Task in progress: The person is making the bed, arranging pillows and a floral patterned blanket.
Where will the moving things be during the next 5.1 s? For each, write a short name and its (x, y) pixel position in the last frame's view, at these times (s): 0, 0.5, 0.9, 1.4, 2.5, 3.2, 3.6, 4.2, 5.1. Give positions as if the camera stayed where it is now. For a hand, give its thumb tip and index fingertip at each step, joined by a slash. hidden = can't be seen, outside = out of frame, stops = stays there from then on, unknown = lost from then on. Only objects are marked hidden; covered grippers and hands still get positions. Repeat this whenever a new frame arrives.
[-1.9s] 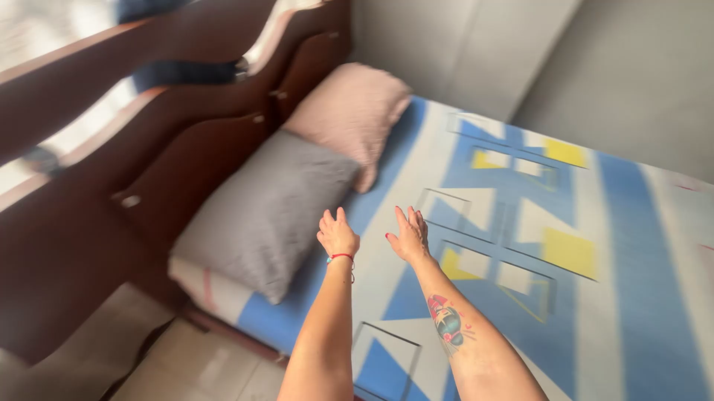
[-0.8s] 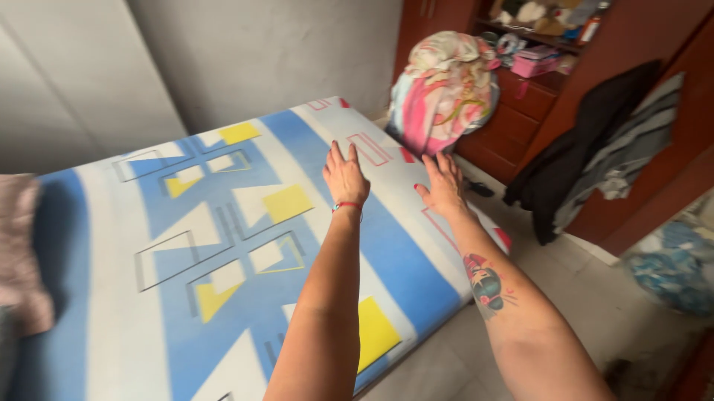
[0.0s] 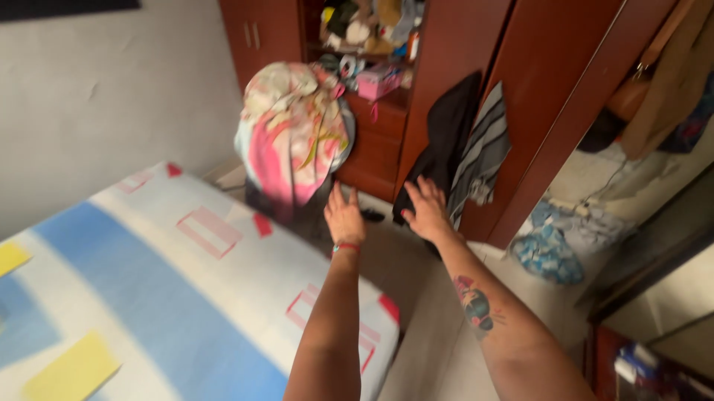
white sheet with orange floral pattern: (284, 81) (284, 81) (284, 81) (284, 81) (284, 81) (322, 94) (322, 94) (320, 77) (260, 85)
left hand: (352, 211)/(351, 185) (395, 185)/(394, 161) (412, 171)/(410, 152) (380, 163)/(375, 147) (336, 121)/(328, 108) (335, 138)/(321, 119) (327, 144)/(321, 121) (316, 97)/(300, 91) (243, 85)/(237, 85)
right hand: (404, 213)/(407, 182) (440, 185)/(442, 159) (455, 163)/(457, 138) (415, 157)/(413, 135) (343, 114)/(339, 96) (337, 132)/(328, 114) (340, 131)/(337, 108) (321, 95)/(318, 90) (272, 107)/(266, 82)

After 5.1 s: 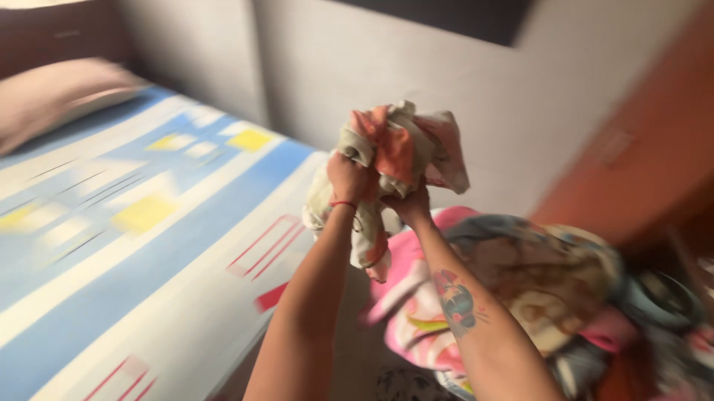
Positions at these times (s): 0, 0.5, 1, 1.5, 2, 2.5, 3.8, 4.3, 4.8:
white sheet with orange floral pattern: (388, 167) (238, 219) (101, 261) (37, 244) (72, 237) (107, 255) (114, 264) (179, 258) (194, 247)
left hand: (359, 159)/(356, 154) (187, 208)/(184, 206) (14, 281)/(15, 279) outside outside (42, 149)/(62, 145) (133, 174)/(147, 167) (160, 175)/(175, 167) (170, 174)/(185, 165)
right hand: (381, 200)/(413, 166) (229, 255)/(259, 208) (91, 298)/(122, 251) (41, 256)/(61, 226) (113, 200)/(140, 184) (145, 196)/(149, 192) (85, 184)/(98, 165) (204, 164)/(199, 165) (201, 178)/(210, 176)

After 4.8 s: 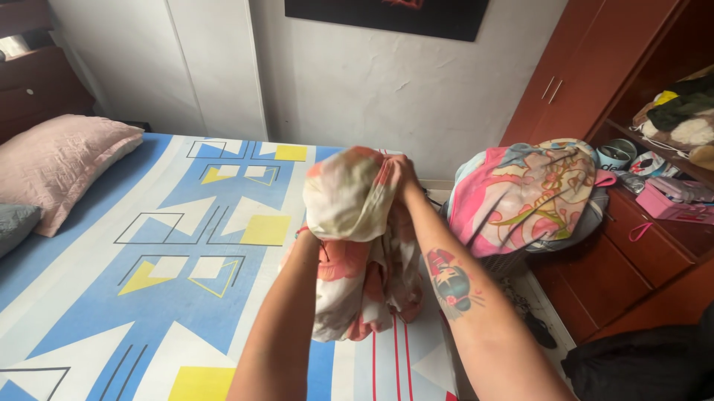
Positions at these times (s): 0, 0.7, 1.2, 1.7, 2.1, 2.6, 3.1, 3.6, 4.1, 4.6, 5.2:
white sheet with orange floral pattern: (360, 245) (347, 217) (350, 245) (340, 250) (329, 218) (333, 278) (324, 284) (316, 275) (313, 296) (277, 317) (254, 321)
left hand: (323, 184)/(324, 173) (257, 160)/(255, 159) (325, 147)/(330, 137) (236, 141)/(254, 142) (253, 77)/(291, 62) (285, 158)/(284, 168) (297, 139)/(307, 139) (269, 173)/(263, 173) (287, 145)/(288, 145) (100, 69)/(118, 74) (125, 64)/(144, 67)
right hand: (374, 173)/(379, 170) (414, 120)/(413, 126) (356, 155)/(347, 157) (398, 178)/(382, 168) (344, 163)/(346, 131) (347, 155)/(341, 156) (326, 210)/(325, 194) (338, 156)/(338, 158) (295, 194)/(287, 168) (296, 202)/(295, 181) (229, 223)/(225, 201)

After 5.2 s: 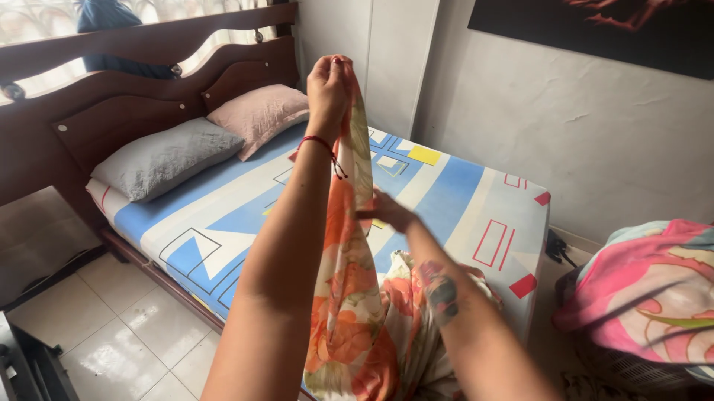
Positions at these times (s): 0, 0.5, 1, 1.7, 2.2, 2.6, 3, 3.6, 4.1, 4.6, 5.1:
white sheet with orange floral pattern: (357, 301) (371, 280) (360, 268) (365, 248) (380, 251) (368, 253) (372, 243) (314, 250) (235, 229) (175, 191) (163, 168)
left hand: (335, 58)/(347, 63) (393, 155)/(383, 140) (317, 86)/(324, 90) (277, 90)/(283, 89) (359, 118)/(356, 118) (296, 80)/(297, 76) (305, 108)/(306, 107) (205, 146)/(202, 153) (130, 146)/(115, 146) (45, 121)/(35, 118) (54, 111)/(51, 107)
right hand: (360, 208)/(362, 187) (389, 125)/(390, 125) (398, 176)/(400, 192) (425, 199)/(424, 207) (396, 127)/(408, 125) (419, 224)/(427, 218) (399, 178)/(389, 150) (379, 147)/(383, 142) (318, 119)/(326, 118) (246, 90)/(250, 85) (221, 86)/(223, 80)

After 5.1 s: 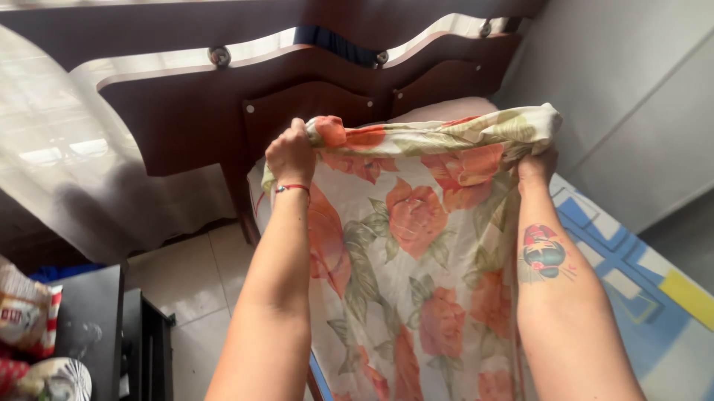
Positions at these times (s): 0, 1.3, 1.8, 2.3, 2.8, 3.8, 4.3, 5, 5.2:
white sheet with orange floral pattern: (413, 256) (378, 222) (383, 235) (405, 218) (409, 214) (411, 218) (391, 236) stops
left hand: (301, 138)/(301, 135) (321, 126)/(315, 112) (339, 145)/(324, 136) (311, 152)/(304, 149) (286, 161)/(277, 161) (303, 167)/(296, 161) (299, 186)/(295, 171) (326, 273)/(319, 248) (333, 303)/(321, 281)
right hand: (529, 141)/(533, 130) (383, 127)/(396, 104) (363, 150)/(370, 141) (330, 156)/(324, 147) (315, 161)/(315, 152) (306, 174)/(310, 156) (313, 173)/(317, 156) (342, 276)/(350, 245) (346, 313)/(352, 278)

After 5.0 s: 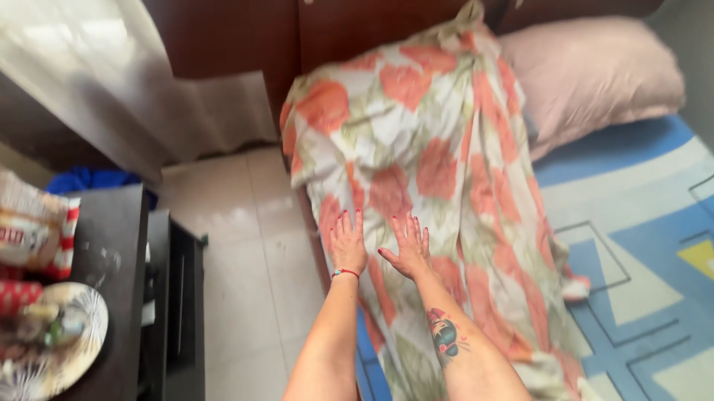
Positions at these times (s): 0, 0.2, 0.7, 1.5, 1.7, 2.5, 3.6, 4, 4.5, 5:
white sheet with orange floral pattern: (424, 200) (424, 200) (438, 288) (475, 394) outside outside outside outside hidden hidden
left hand: (360, 241)/(357, 210) (362, 280)/(352, 250) (343, 309)/(338, 306) outside outside outside outside outside outside unknown
right hand: (380, 249)/(396, 214) (376, 295)/(391, 255) (382, 366)/(383, 346) outside outside outside outside outside outside outside

